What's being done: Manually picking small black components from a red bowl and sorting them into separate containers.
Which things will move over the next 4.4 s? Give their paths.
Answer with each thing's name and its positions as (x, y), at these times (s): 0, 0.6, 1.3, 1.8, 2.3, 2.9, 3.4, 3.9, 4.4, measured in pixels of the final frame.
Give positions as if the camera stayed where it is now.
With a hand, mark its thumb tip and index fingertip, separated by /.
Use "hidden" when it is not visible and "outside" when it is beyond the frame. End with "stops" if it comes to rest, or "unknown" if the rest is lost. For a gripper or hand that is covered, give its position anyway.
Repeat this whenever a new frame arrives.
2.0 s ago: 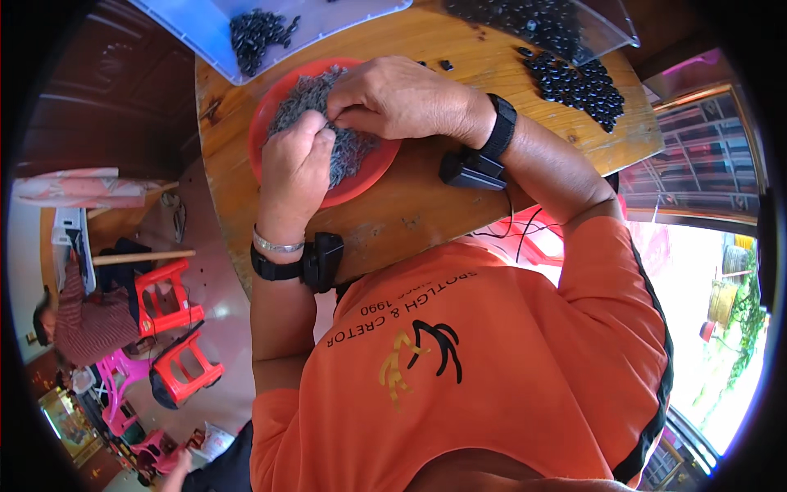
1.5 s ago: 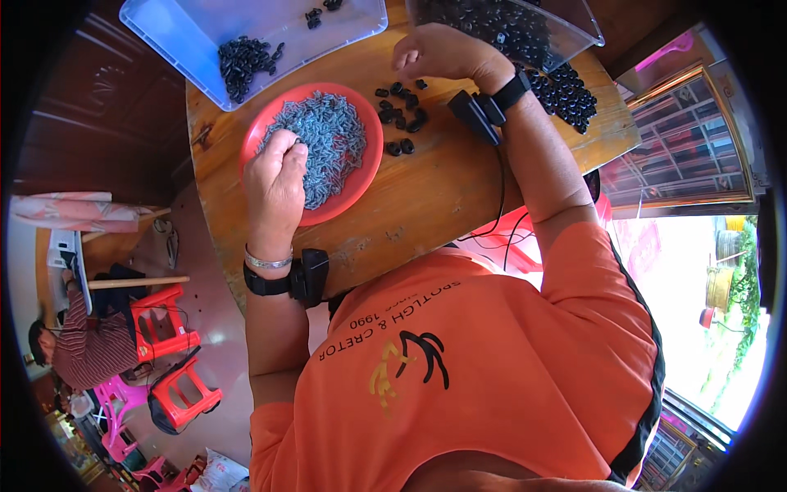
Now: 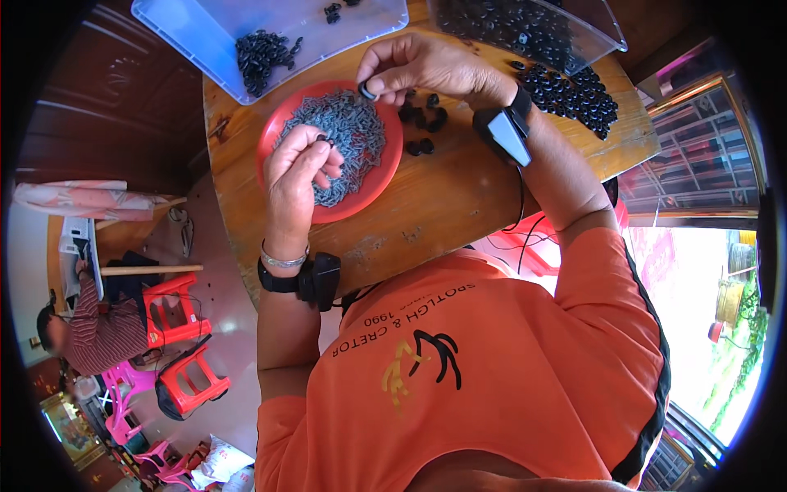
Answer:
small black plastic base: (323, 139) (310, 133) (310, 133) (316, 135) (305, 134) (314, 133) hidden hidden hidden
glossy black oval cap: (366, 91) (327, 133) (329, 113) (329, 119) (332, 122) (325, 127) (334, 113) (331, 122) (331, 124)
left hand: (319, 141)/(330, 149) (305, 135)/(321, 134) (307, 135)/(317, 149) (316, 138)/(321, 156) (305, 138)/(317, 151) (311, 136)/(327, 145) stops
right hand: (369, 93)/(364, 90) (333, 130)/(323, 123) (341, 101)/(326, 102) (342, 107)/(325, 107) (345, 121)/(325, 115) (338, 129)/(317, 119) (344, 110)/(329, 105) (341, 120)/(327, 114) (342, 122)/(327, 116)

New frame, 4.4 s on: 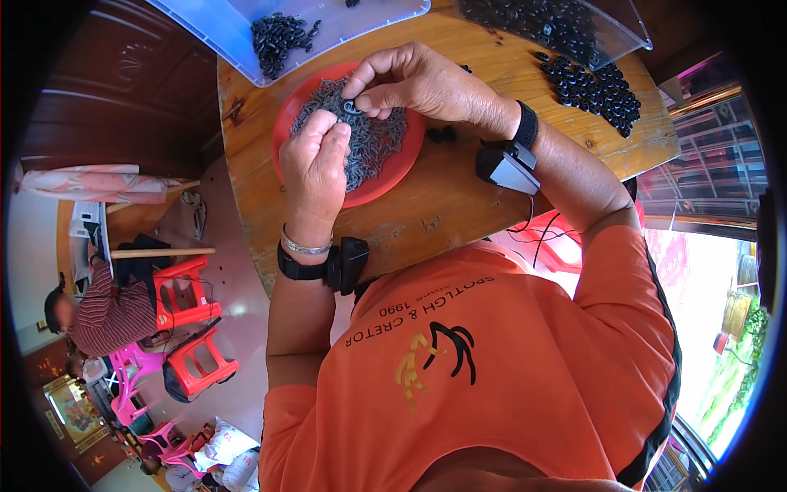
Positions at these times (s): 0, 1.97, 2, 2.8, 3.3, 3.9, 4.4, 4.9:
glossy black oval cap: (350, 107) (341, 113) (340, 113) (348, 120) (348, 123) (343, 120) outside hidden
left hand: (342, 125)/(346, 134) (339, 123)/(343, 136) (339, 123)/(343, 137) (335, 116)/(352, 134) (333, 117)/(354, 131) (330, 117)/(355, 125) (322, 116)/(347, 122) (329, 118)/(351, 125)
right hand: (362, 106)/(347, 99) (353, 114)/(337, 106) (353, 115)/(337, 106) (357, 136)/(345, 113) (357, 134)/(345, 116) (354, 131)/(344, 118) outside (464, 68)/(461, 56)

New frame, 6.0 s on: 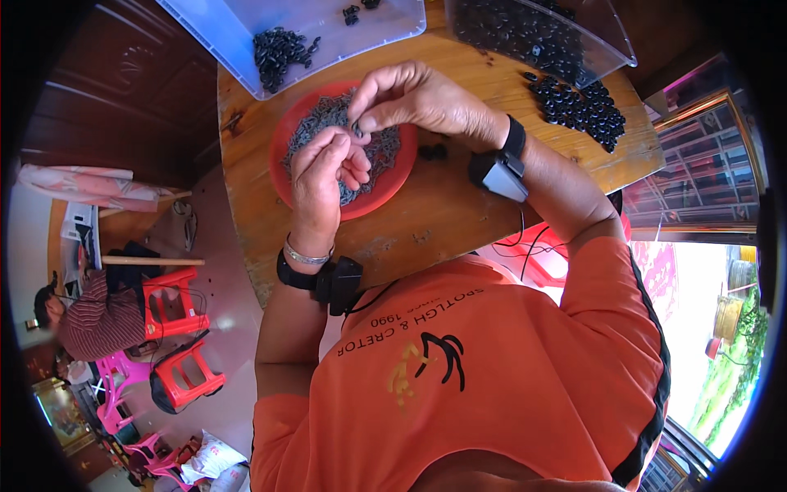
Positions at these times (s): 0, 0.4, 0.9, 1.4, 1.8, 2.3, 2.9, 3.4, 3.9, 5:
small black plastic base: (357, 129) (340, 132) (339, 127) (339, 129) (322, 132) (317, 137) stops
left hand: (338, 133)/(363, 142) (333, 135)/(354, 137) (336, 132)/(349, 137) (339, 134)/(342, 140) (327, 136)/(330, 138) (311, 139)/(321, 149) stops
right hand: (366, 119)/(354, 113) (352, 135)/(339, 129) (350, 127)/(342, 117) (352, 130)/(342, 126) (388, 93)/(384, 85) (423, 101)/(421, 94) (413, 97)/(414, 87) (423, 119)/(416, 109) (377, 144)/(369, 132) (364, 153)/(357, 144)

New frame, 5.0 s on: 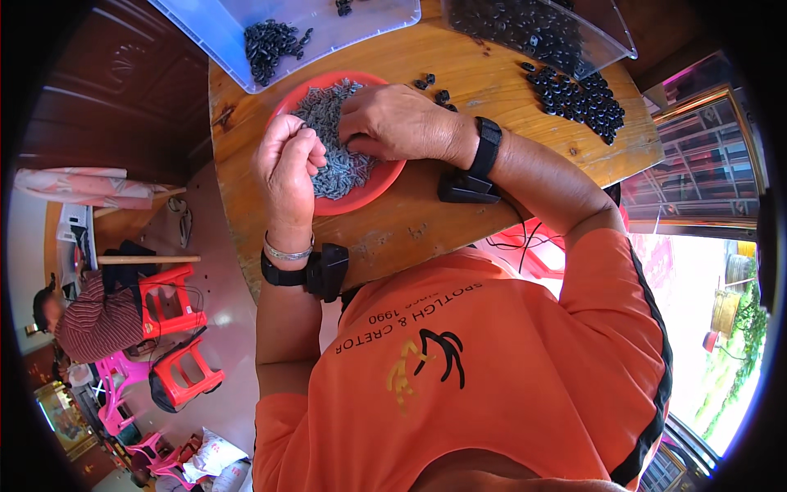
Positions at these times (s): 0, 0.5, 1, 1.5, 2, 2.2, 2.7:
small black plastic base: (305, 127) (308, 126) (313, 124) (318, 123) (328, 127) stops
right hand: (358, 144)/(350, 135) (356, 126)/(344, 116) (359, 147)/(349, 138) (348, 107)/(337, 108) (343, 116)/(335, 116) (349, 119)/(336, 115) (353, 127)/(341, 121)

